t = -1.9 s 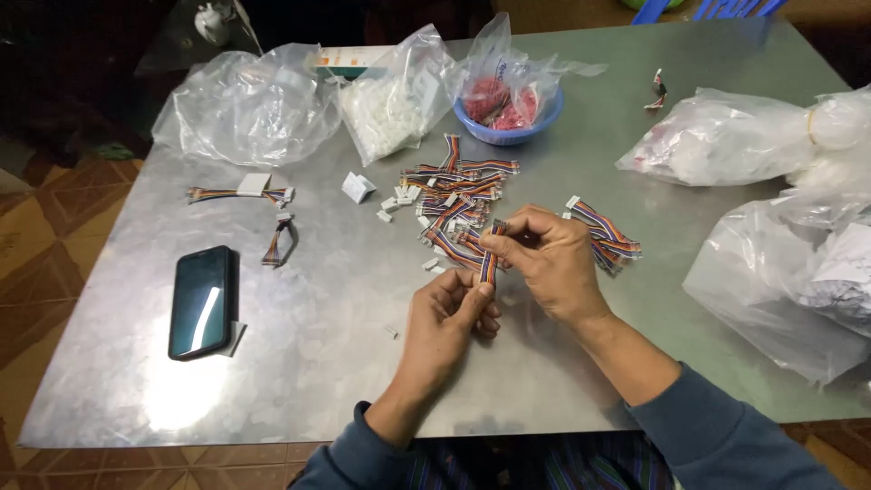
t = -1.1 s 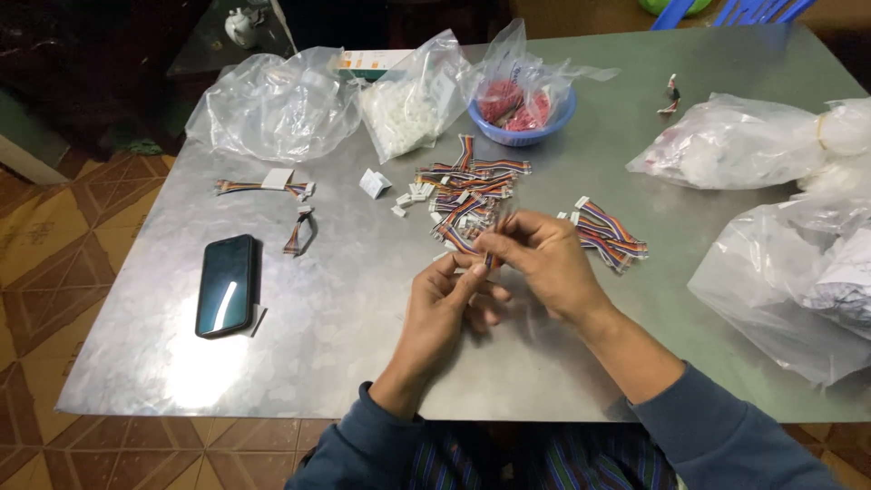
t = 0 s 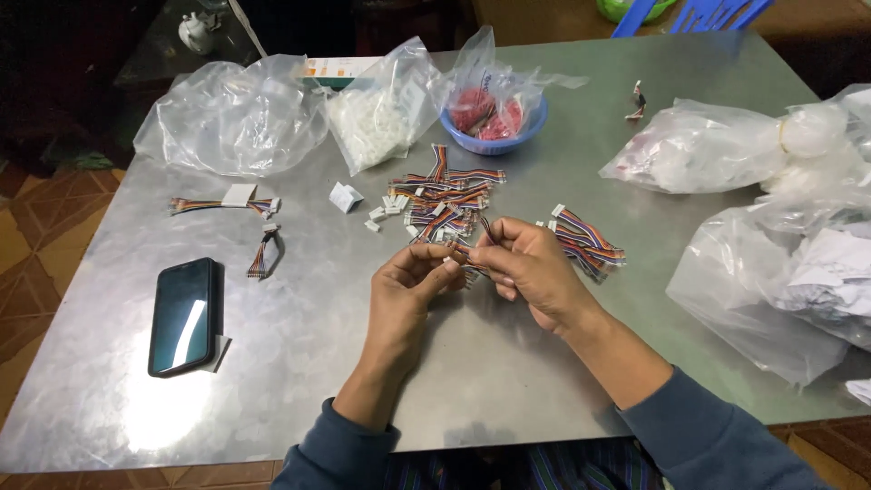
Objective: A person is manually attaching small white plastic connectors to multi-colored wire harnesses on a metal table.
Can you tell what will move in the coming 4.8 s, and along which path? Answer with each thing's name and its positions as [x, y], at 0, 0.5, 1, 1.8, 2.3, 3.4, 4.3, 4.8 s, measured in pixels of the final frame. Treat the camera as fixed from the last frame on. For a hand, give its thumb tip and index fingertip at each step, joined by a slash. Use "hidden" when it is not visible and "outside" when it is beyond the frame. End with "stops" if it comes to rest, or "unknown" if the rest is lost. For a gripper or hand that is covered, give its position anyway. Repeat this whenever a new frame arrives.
multi-colored ribbon wire harness: [485, 242] [486, 246] [481, 245] [473, 256] [467, 255] [472, 255] stops
right hand: [472, 256]/[478, 251] [462, 261]/[471, 254] [459, 260]/[469, 255] [455, 274]/[464, 268] [458, 274]/[462, 269] [463, 273]/[474, 268] [461, 273]/[471, 270] [466, 265]/[465, 265]

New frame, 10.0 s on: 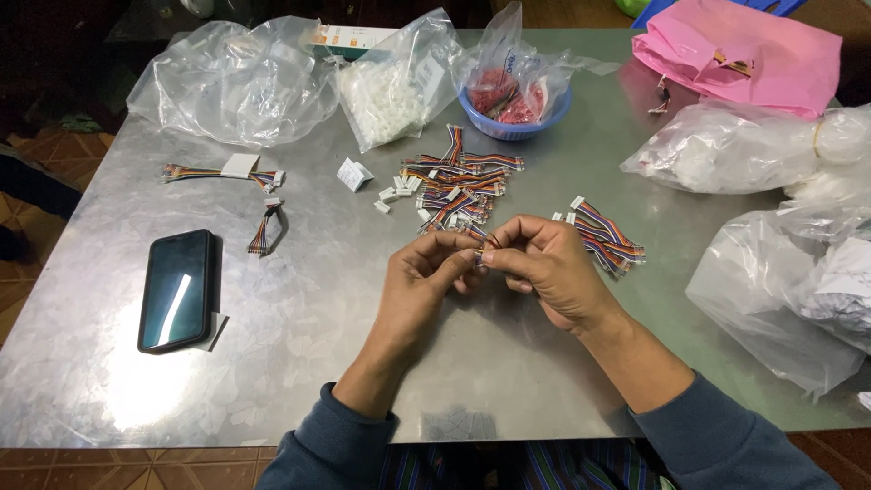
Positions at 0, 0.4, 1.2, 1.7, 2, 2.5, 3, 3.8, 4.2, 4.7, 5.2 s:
multi-colored ribbon wire harness: [494, 248] [494, 247] [491, 252] [489, 247] [490, 246] [492, 247] [490, 248] [491, 247] [492, 246] [491, 250] [509, 266]
right hand: [479, 257]/[487, 251] [482, 261]/[497, 258] [478, 264]/[486, 259] [480, 257]/[482, 255] [479, 255]/[487, 250] [484, 264]/[496, 257] [480, 263]/[489, 259] [479, 258]/[486, 253] [484, 261]/[496, 255] [479, 265]/[491, 259] [490, 240]/[486, 250]

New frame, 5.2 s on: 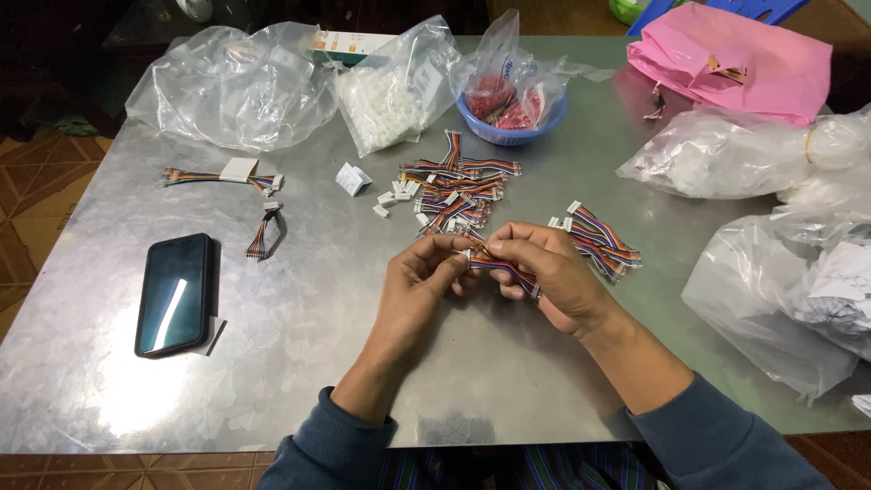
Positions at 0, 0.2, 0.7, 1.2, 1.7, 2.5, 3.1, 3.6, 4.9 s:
multi-colored ribbon wire harness: [506, 269] [502, 269] [491, 256] [490, 257] [489, 258] [492, 262] [487, 263] [488, 264] [607, 226]
small white plastic connector: [465, 256] [465, 255] [471, 256] [470, 257] [469, 258] [471, 257] [472, 261] [475, 261] [583, 200]
left hand: [462, 257]/[472, 245] [465, 255]/[473, 244] [469, 259]/[476, 244] [467, 261]/[474, 245] [466, 261]/[473, 245] [468, 257]/[469, 252] [467, 256]/[473, 248] [468, 258]/[475, 249] [415, 246]/[424, 227]
right hand: [488, 244]/[484, 254] [484, 256]/[484, 260] [481, 255]/[491, 253] [481, 262]/[495, 259] [476, 263]/[490, 262] [480, 253]/[484, 252] [484, 266]/[490, 262] [479, 264]/[486, 262] [510, 247]/[511, 242]

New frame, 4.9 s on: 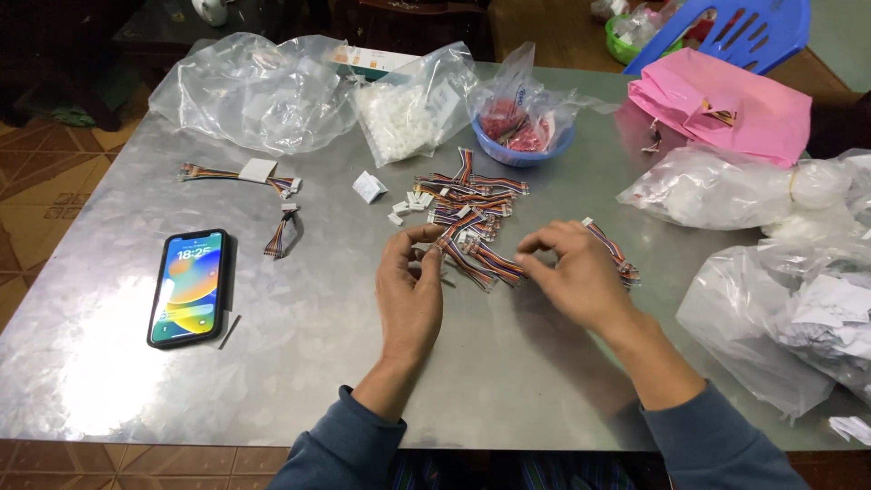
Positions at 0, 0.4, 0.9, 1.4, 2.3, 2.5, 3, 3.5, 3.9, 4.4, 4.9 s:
multi-colored ribbon wire harness: [498, 259] [498, 249] [496, 255] [490, 257] [535, 245] [539, 236] [532, 237] [533, 244] [517, 254] [514, 255] [507, 257]
small white plastic connector: hidden hidden hidden hidden [448, 265] [453, 264] [465, 261] [477, 258] stops
left hand: [433, 252]/[442, 235] [440, 257]/[450, 236] [486, 268]/[488, 260] [492, 273]/[497, 275] [443, 268]/[452, 255] [455, 292]/[461, 278] [474, 261]/[471, 252] [482, 262]/[480, 249] stops
right hand: [519, 260]/[521, 255] [523, 257]/[526, 260] [518, 243]/[513, 230] [489, 259]/[494, 265] [523, 233]/[521, 234] [523, 240]/[526, 239] [514, 256]/[514, 250] [501, 260]/[509, 254] [494, 266]/[498, 260] [489, 268]/[492, 261] [489, 270]/[491, 264]

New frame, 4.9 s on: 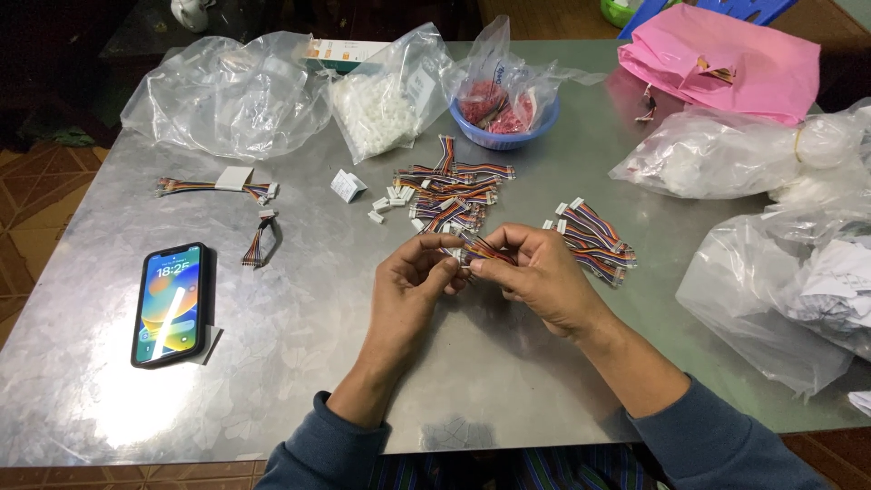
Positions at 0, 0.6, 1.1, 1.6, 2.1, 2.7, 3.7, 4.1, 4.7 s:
right hand: [467, 267]/[469, 260] [473, 259]/[478, 251] [473, 265]/[481, 260] [469, 265]/[475, 260] [472, 260]/[479, 253] [473, 265]/[482, 259] [476, 262]/[485, 256] [476, 266]/[487, 261] [472, 272]/[481, 268]

